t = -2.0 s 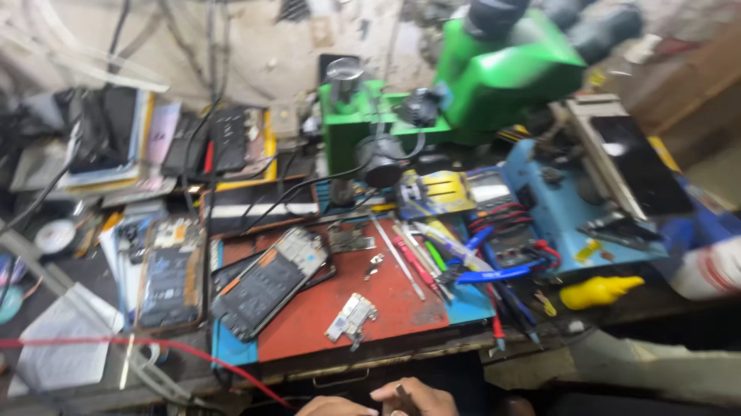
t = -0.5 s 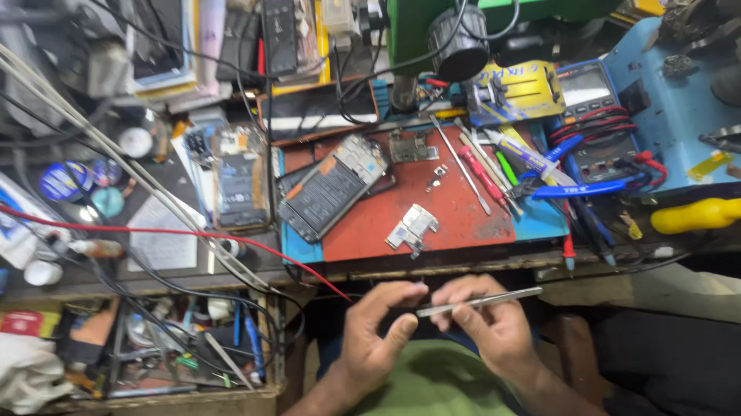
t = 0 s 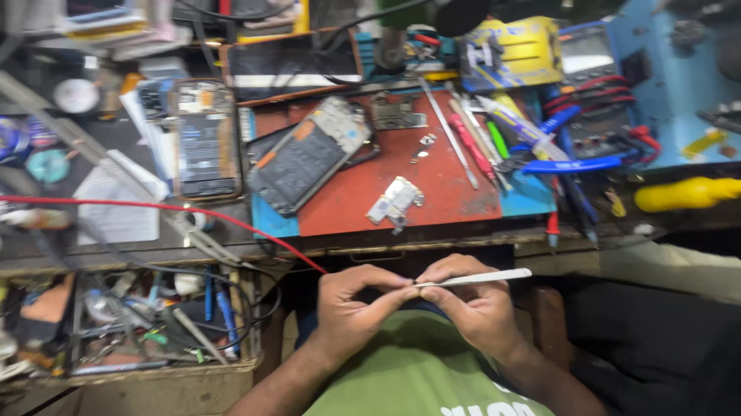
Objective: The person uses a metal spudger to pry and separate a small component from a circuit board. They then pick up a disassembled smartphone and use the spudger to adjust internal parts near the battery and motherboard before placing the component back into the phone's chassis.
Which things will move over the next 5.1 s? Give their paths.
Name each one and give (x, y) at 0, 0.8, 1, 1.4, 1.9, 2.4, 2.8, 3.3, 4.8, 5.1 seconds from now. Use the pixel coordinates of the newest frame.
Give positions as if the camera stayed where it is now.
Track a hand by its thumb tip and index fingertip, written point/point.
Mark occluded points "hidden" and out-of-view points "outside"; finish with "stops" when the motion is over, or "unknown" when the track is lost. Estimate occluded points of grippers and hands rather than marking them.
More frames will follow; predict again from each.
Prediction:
metal tweezers: (472, 278) (511, 269) (505, 256) (468, 269) (517, 245) (455, 244) (435, 240) (498, 253) (519, 253) (509, 252)
phone circuit board with silver shields: (395, 202) (395, 202) (395, 202) (395, 202) (395, 202) (395, 202) (395, 202) (389, 186) (399, 191) (399, 192)
left hand: (412, 291)/(407, 281) (420, 291)/(412, 287) (410, 286)/(412, 286) (420, 298)/(412, 286) (356, 229)/(346, 223) (324, 195)/(293, 142) (389, 242)/(377, 189) (370, 187)/(371, 167) (404, 221)/(389, 152) (404, 223)/(384, 147)
right hand: (430, 293)/(434, 279) (494, 274)/(473, 281) (487, 260)/(466, 264) (433, 285)/(429, 277) (487, 242)/(483, 236) (430, 242)/(441, 214) (423, 244)/(434, 195) (462, 248)/(463, 241) (516, 255)/(478, 251) (469, 255)/(482, 244)

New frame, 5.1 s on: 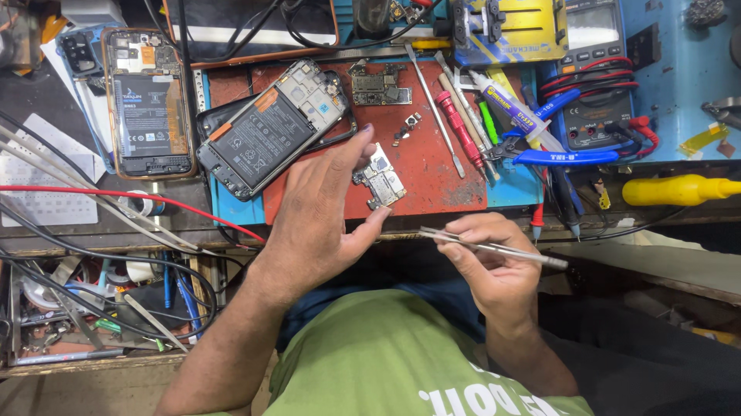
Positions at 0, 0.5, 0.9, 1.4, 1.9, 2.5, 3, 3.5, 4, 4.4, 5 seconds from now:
metal tweezers: (494, 248) (476, 236) (460, 226) (467, 226) (469, 192) (508, 224) (496, 233) (476, 256) (475, 253) (477, 228) (479, 230)
phone circuit board with silver shields: (381, 178) (389, 199) (394, 221) (394, 216) (392, 216) (393, 220) stops
left hand: (388, 216)/(371, 129) (400, 234)/(392, 137) (399, 245)/(384, 173) (396, 234)/(398, 195) (396, 230)/(398, 189) (390, 231)/(390, 180) (393, 229)/(388, 180) (393, 224)/(385, 187) stops
right hand: (453, 250)/(467, 238) (463, 213)/(448, 201) (413, 238)/(415, 213) (418, 210)/(455, 193) (418, 214)/(454, 187) (463, 226)/(493, 209) (440, 227)/(471, 213) (425, 236)/(452, 232) (428, 236)/(461, 233) (434, 227)/(463, 217) (434, 230)/(464, 218)

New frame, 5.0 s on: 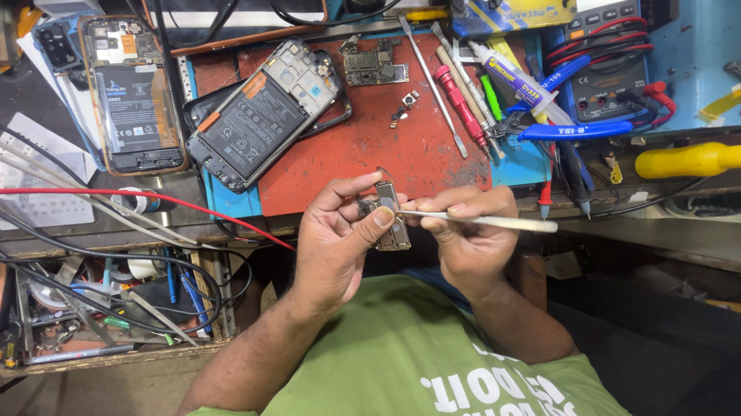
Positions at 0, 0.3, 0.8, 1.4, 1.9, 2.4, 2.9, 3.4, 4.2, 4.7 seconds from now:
metal tweezers: (477, 220) (486, 214) (476, 226) (469, 233) (453, 228) (477, 210) (435, 171) (462, 171) (448, 167) (463, 176)
phone circuit board with silver shields: (387, 216) (388, 224) (386, 227) (383, 225) (365, 174) (362, 168) (363, 167) (363, 164) stops
small metal shield cover: (387, 196) (396, 206) (396, 207) (386, 199) (408, 147) (408, 147) (406, 153) (420, 153) (412, 153) (425, 151)
left hand: (382, 215)/(378, 177) (389, 221)/(390, 186) (387, 221)/(394, 187) (381, 215)/(388, 181) (376, 190)/(373, 96) (354, 194)/(345, 108) (354, 195)/(338, 118) (353, 191)/(336, 119) (353, 194)/(326, 115) (353, 187)/(325, 116)
right hand: (430, 221)/(461, 207) (435, 223)/(459, 209) (432, 236)/(453, 221) (418, 229)/(443, 218) (417, 191)/(434, 194) (434, 187)/(438, 177) (410, 160)/(415, 151) (443, 152)/(448, 148) (416, 165)/(430, 145) (428, 170)/(443, 157)

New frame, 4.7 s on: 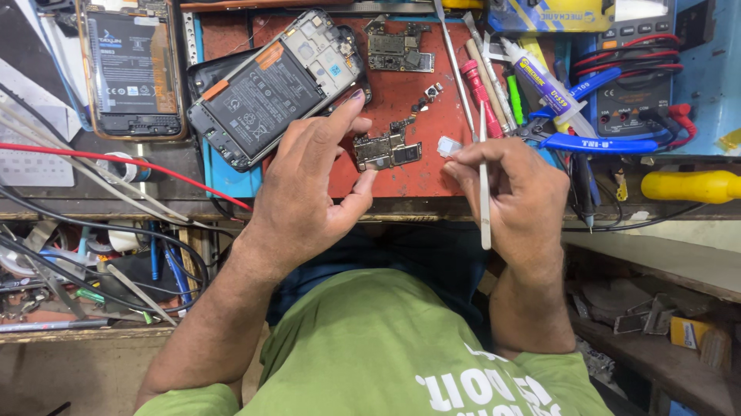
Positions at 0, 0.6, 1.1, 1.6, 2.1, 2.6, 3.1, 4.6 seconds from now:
metal tweezers: (484, 176) (490, 204) (491, 208) (487, 208) (488, 216) (447, 190) (430, 217) (446, 224)
phone circuit board with silver shields: (387, 149) (388, 167) (397, 165) (397, 165) (397, 165) (395, 173) (401, 162) (391, 159)
left hand: (372, 176)/(358, 98) (355, 196)/(374, 175) (374, 201)/(361, 119) (383, 197)/(371, 107) (386, 203)/(367, 108) (384, 205)/(366, 107) (370, 189)/(364, 126) (421, 270)/(408, 224)
right hand: (449, 166)/(466, 154) (457, 186)/(476, 184) (455, 187)/(474, 188) (453, 188)/(472, 189) (447, 196)/(470, 195) (409, 208)/(432, 172) (408, 194)/(420, 202) (426, 216)/(432, 192)

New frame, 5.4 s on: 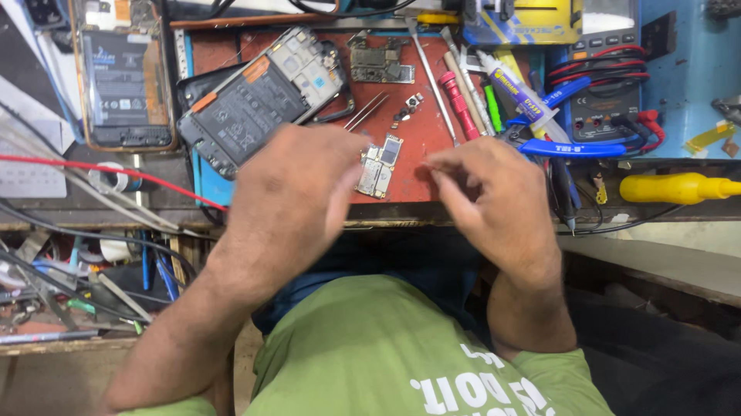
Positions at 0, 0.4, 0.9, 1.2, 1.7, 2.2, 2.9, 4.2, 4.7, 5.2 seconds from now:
phone circuit board with silver shields: (379, 166) (381, 176) (395, 177) (394, 185) (380, 161) (381, 159) (379, 165) (381, 166) (379, 169) (369, 167)
small metal shield cover: (431, 164) (430, 167) (412, 185) (448, 174) (450, 181) (408, 174) (404, 179) (401, 174) (395, 172) (383, 169)
left hand: (368, 180)/(369, 132) (384, 219)/(392, 128) (416, 216)/(382, 119) (396, 202)/(388, 129) (378, 170)/(375, 142) (376, 166)/(385, 123) (390, 179)/(385, 143) (393, 184)/(383, 128) (394, 184)/(391, 141) (368, 180)/(364, 122)
right hand: (440, 175)/(434, 155) (436, 175)/(440, 152) (427, 192)/(429, 174) (462, 177)/(465, 163) (459, 188)/(472, 173) (414, 187)/(425, 178) (409, 185)/(421, 175) (414, 184)/(411, 161) (414, 181)/(410, 163) (403, 172)/(406, 138)

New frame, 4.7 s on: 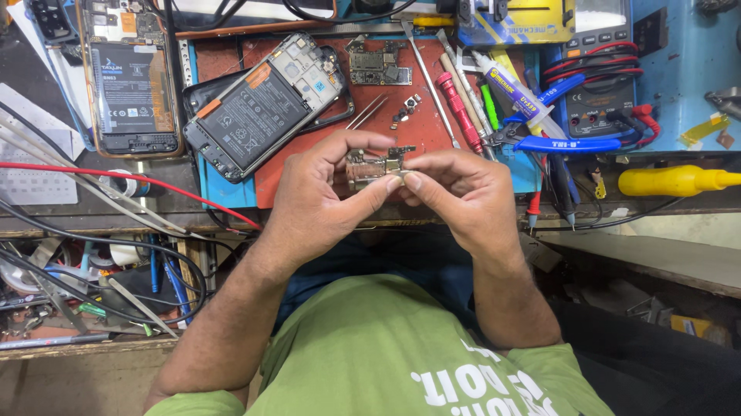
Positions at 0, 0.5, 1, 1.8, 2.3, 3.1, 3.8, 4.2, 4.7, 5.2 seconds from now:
small camera module: (412, 102) (412, 102) (412, 102) (412, 102) (417, 107) (409, 161) (403, 164) (401, 166) stops
left hand: (393, 180)/(390, 139) (367, 177)/(363, 121) (379, 176)/(364, 114) (362, 170)/(352, 118) (366, 180)/(344, 121) (389, 154)/(391, 127) (389, 159)/(393, 133) (392, 164)/(395, 136) (386, 162)/(396, 136) (388, 168)/(393, 136)
right hand: (413, 178)/(408, 161) (402, 169)/(404, 135) (435, 140)/(434, 111) (421, 102)/(401, 76) (427, 111)/(417, 96) (415, 172)/(418, 156) (407, 172)/(412, 153) (407, 176)/(411, 157) (405, 178)/(411, 162) (404, 179)/(410, 164)

